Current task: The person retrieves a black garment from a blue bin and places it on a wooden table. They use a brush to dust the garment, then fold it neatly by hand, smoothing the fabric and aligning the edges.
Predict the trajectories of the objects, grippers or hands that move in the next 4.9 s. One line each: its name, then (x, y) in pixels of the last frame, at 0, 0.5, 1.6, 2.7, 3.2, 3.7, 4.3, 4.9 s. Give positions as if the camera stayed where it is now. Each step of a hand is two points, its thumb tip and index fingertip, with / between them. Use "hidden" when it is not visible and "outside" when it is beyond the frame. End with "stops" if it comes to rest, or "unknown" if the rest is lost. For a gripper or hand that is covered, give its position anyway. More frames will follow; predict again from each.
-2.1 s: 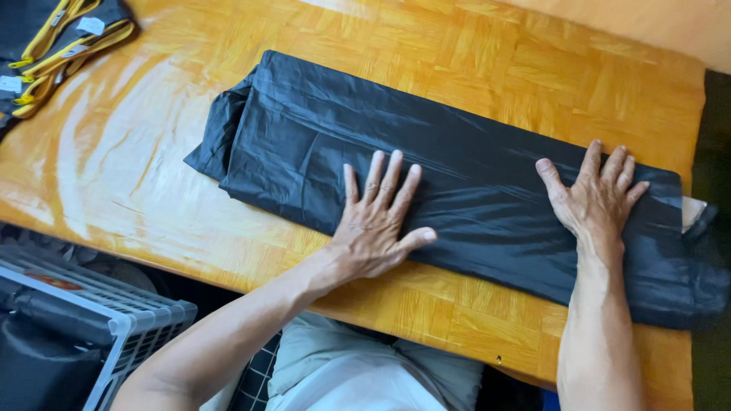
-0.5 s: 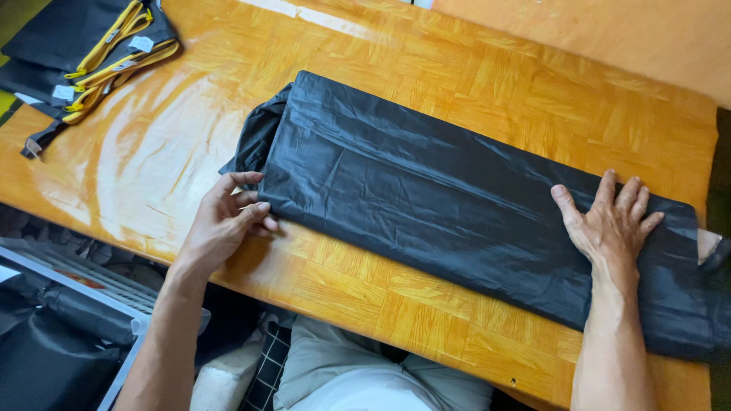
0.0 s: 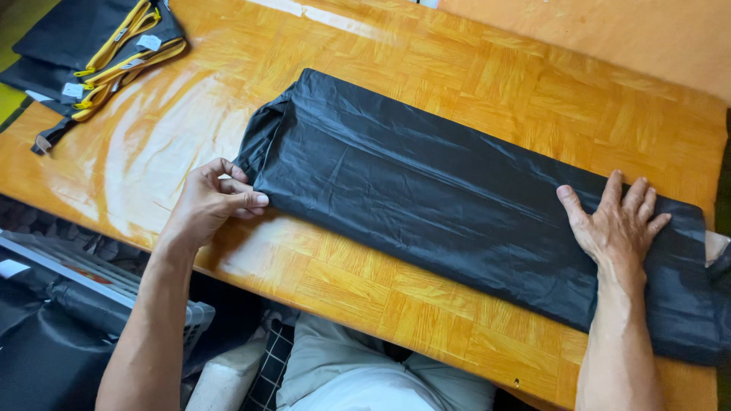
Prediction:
folded black garment: (487, 216) (488, 218) (484, 199) stops
left hand: (263, 196)/(242, 182) (258, 178)/(242, 174) (458, 158)/(431, 110) (452, 178)/(464, 135) (461, 184)/(465, 139) (460, 188)/(469, 140) (464, 189)/(471, 138) (437, 149)/(432, 114)
right hand: (564, 188)/(620, 174) (564, 188)/(619, 174) (568, 188)/(624, 173) (467, 175)/(511, 143) (606, 185)/(656, 185) (486, 267)/(524, 209) (641, 247)/(688, 210) (450, 162)/(471, 133)

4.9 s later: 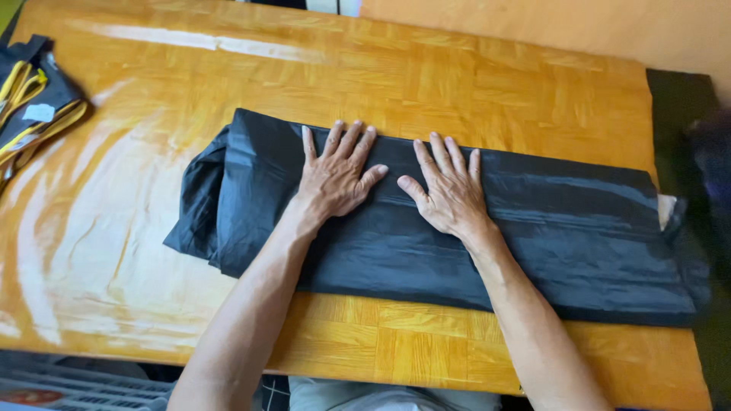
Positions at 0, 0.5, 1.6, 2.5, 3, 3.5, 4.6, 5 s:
left hand: (386, 168)/(373, 131) (331, 137)/(311, 103) (272, 228)/(235, 188) (299, 248)/(266, 207) (375, 155)/(355, 122) (352, 153)/(325, 118) (358, 157)/(329, 120) (359, 157)/(331, 119)
right hand: (402, 178)/(416, 142) (392, 187)/(417, 140) (390, 189)/(415, 143) (392, 191)/(417, 143) (395, 192)/(419, 144) (434, 181)/(466, 140) (566, 180)/(611, 167) (357, 277)/(392, 200)

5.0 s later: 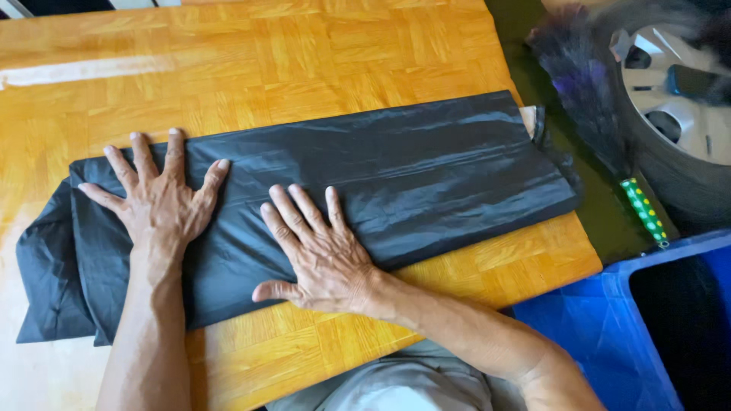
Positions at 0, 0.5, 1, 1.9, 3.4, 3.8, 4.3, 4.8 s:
left hand: (223, 160)/(177, 128) (227, 159)/(186, 128) (226, 157)/(183, 129) (219, 156)/(162, 128) (390, 233)/(357, 172) (387, 237)/(358, 174) (382, 238)/(358, 174) (395, 245)/(359, 173)
right hand: (261, 288)/(274, 194) (461, 207)/(489, 157) (350, 182)/(394, 108) (432, 115)/(469, 87) (401, 141)/(433, 80) (385, 193)/(393, 139) (372, 274)/(364, 188) (489, 220)/(509, 161)

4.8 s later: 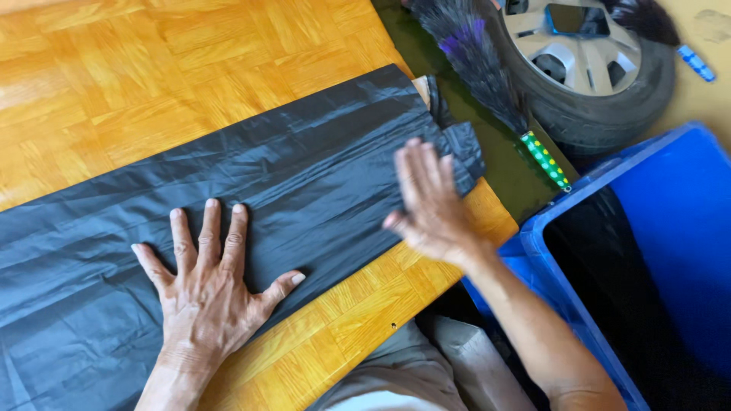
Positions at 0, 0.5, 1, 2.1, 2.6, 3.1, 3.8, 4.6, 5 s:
folded black garment: (223, 242) (223, 242) (223, 242) (223, 242) (223, 242) (223, 242) (223, 242) (183, 257) (185, 254)
left hand: (300, 277)/(238, 206) (301, 281)/(240, 210) (299, 303)/(216, 224) (22, 396)/outside (41, 271)/outside (10, 288)/outside outside outside outside
right hand: (393, 222)/(403, 148) (279, 208)/(276, 132) (215, 192)/(203, 145) (214, 188)/(209, 144) (212, 188)/(210, 145) (193, 215)/(206, 153) outside outside outside

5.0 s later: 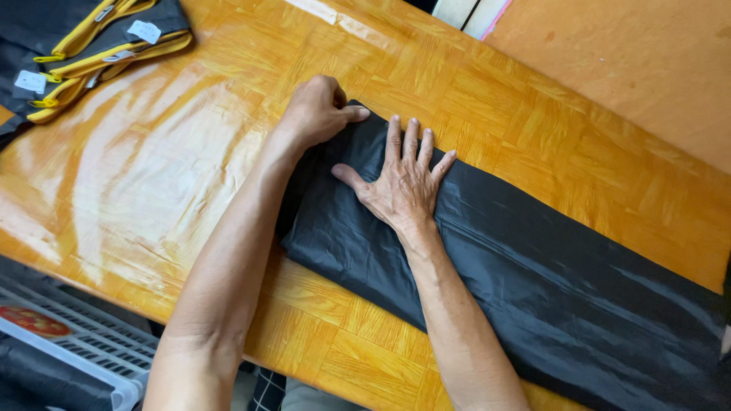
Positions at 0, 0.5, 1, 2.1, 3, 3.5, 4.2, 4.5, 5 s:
folded black garment: (508, 272) (510, 270) (509, 272) (524, 287) (526, 290) (534, 299) (540, 303) stops
left hand: (367, 110)/(345, 116) (354, 88)/(354, 100) (342, 106)/(354, 90) (280, 166)/(275, 159) (251, 191)/(251, 181) (247, 199)/(260, 176) (372, 226)/(367, 136) (369, 227)/(364, 125) (365, 219)/(356, 105)
right hand: (335, 169)/(397, 118) (336, 169)/(401, 121) (336, 167)/(399, 120) (335, 165)/(386, 122) (334, 163)/(386, 121) (336, 164)/(386, 122) (345, 169)/(386, 122) (342, 168)/(382, 120) (338, 169)/(379, 125)

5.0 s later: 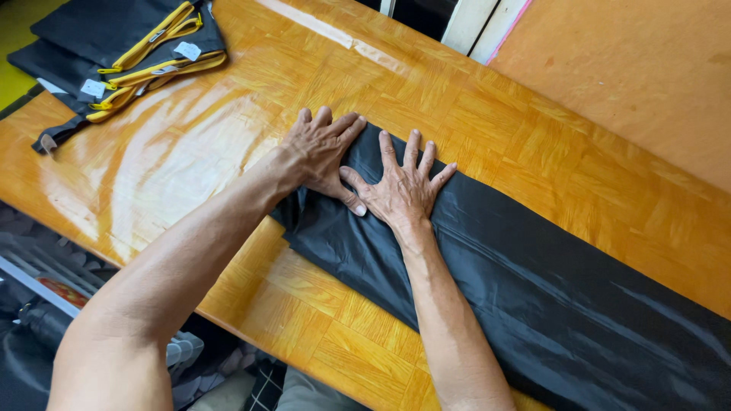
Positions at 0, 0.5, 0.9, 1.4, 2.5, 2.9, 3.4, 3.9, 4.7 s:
left hand: (367, 219)/(365, 116) (348, 235)/(327, 172) (351, 247)/(326, 173) (375, 267)/(361, 193) (436, 152)/(410, 121) (408, 151)/(401, 121) (421, 180)/(404, 134) (423, 184)/(407, 137) (425, 186)/(405, 136)
right hand: (344, 172)/(385, 135) (344, 169)/(385, 136) (346, 165)/(385, 136) (373, 156)/(386, 133) (386, 168)/(398, 134) (385, 168)/(406, 138) (439, 182)/(478, 166) (386, 285)/(426, 242) (452, 227)/(489, 195)

